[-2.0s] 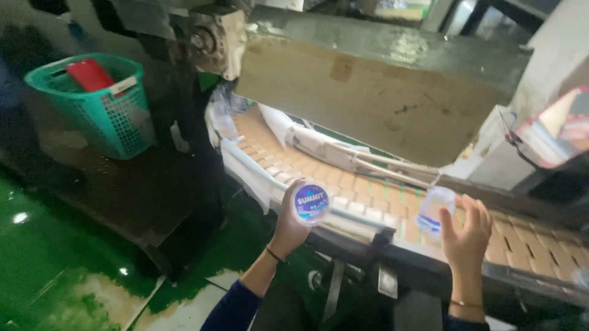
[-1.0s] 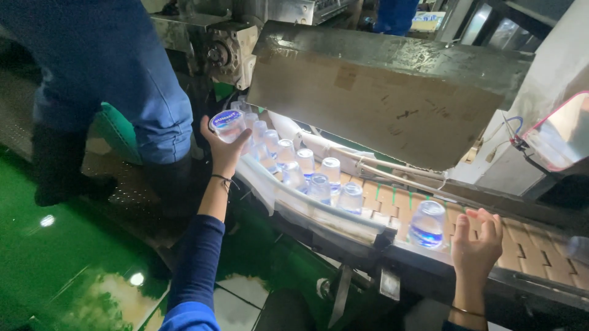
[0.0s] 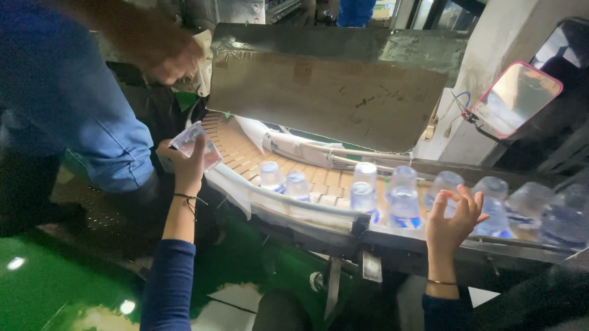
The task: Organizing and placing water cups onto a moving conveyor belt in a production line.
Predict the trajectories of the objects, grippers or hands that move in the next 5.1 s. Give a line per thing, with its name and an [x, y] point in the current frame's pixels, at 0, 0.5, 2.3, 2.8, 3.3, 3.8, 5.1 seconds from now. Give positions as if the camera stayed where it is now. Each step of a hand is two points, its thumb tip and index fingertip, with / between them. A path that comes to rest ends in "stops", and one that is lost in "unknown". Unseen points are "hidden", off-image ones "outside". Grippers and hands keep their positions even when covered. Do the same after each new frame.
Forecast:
clear water cup with blue lid: [196, 147] [177, 125] hidden hidden [230, 87] stops
clear water cup with blue lid: hidden hidden [336, 229] [335, 215] [334, 201] [333, 186] hidden
clear water cup with blue lid: hidden hidden hidden hidden [479, 198] [440, 233] [215, 119]
left hand: [208, 132]/[175, 138] [177, 127]/[140, 123] [331, 198]/[344, 210] unknown
right hand: [442, 195]/[442, 197] [444, 197]/[440, 199] [414, 199]/[416, 201] [334, 199]/[337, 181] [489, 189]/[507, 186] [457, 224]/[442, 223] [397, 221]/[395, 214]

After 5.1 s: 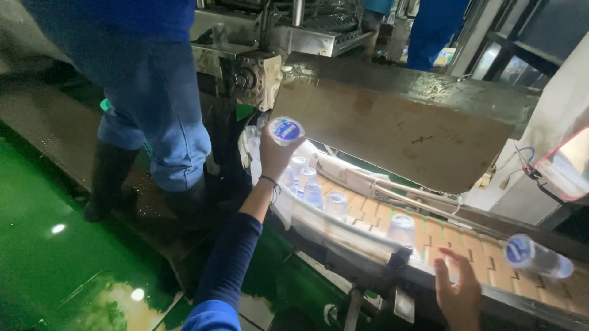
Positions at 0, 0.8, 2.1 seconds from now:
clear water cup with blue lid: [285, 132] [262, 114] [334, 144]
left hand: [306, 138]/[279, 123] [286, 119]/[253, 105] [343, 170]/[332, 131]
right hand: [441, 258]/[438, 252] [414, 247]/[421, 223] [491, 246]/[514, 238]

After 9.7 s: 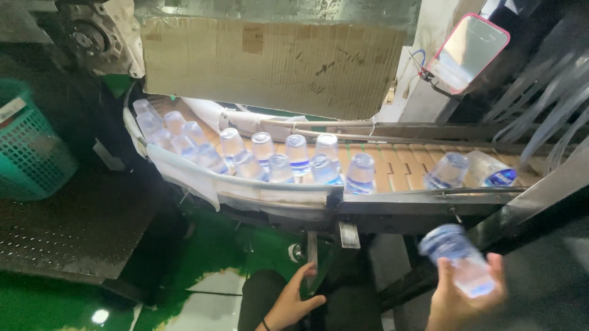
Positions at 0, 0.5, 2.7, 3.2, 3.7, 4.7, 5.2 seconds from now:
clear water cup with blue lid: [457, 260] [465, 228] hidden hidden hidden hidden hidden
left hand: [326, 293]/[316, 262] [307, 305]/[307, 291] unknown
right hand: [444, 260]/[476, 261] [460, 229]/[486, 240] [436, 158]/[449, 142] [477, 154]/[474, 143] [447, 154]/[458, 144] [422, 151]/[427, 140] [402, 160]/[408, 150]

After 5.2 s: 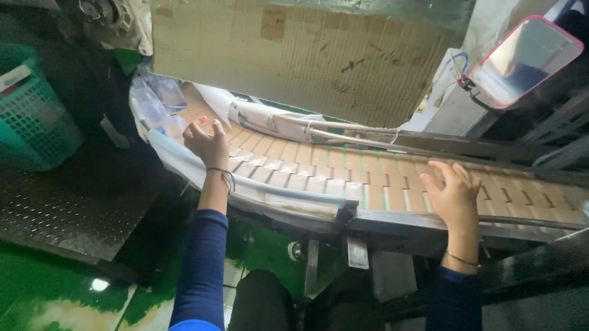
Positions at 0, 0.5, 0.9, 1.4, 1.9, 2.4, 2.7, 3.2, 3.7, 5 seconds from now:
left hand: [214, 122]/[205, 121] [196, 117]/[193, 120] [199, 119]/[196, 121] [200, 119]/[198, 121] [202, 118]/[201, 121] [209, 117]/[206, 121] [216, 119]/[209, 122] stops
right hand: [423, 173]/[430, 163] [424, 174]/[430, 167] [420, 180]/[430, 161] [312, 197]/[316, 166] [360, 180]/[364, 161] [438, 162]/[450, 148] [421, 167]/[431, 158] [411, 181]/[416, 168] [416, 178]/[419, 166] [415, 179]/[426, 162]

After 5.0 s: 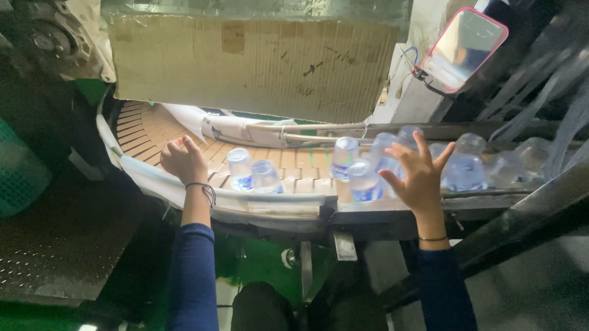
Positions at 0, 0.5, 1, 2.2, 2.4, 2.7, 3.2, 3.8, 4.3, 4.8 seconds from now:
right hand: [381, 170]/[390, 153] [378, 171]/[391, 154] [379, 173]/[383, 162] [380, 178]/[392, 154] [406, 154]/[413, 153] [385, 170]/[401, 156] [393, 162]/[402, 153] [387, 164]/[398, 154] stops

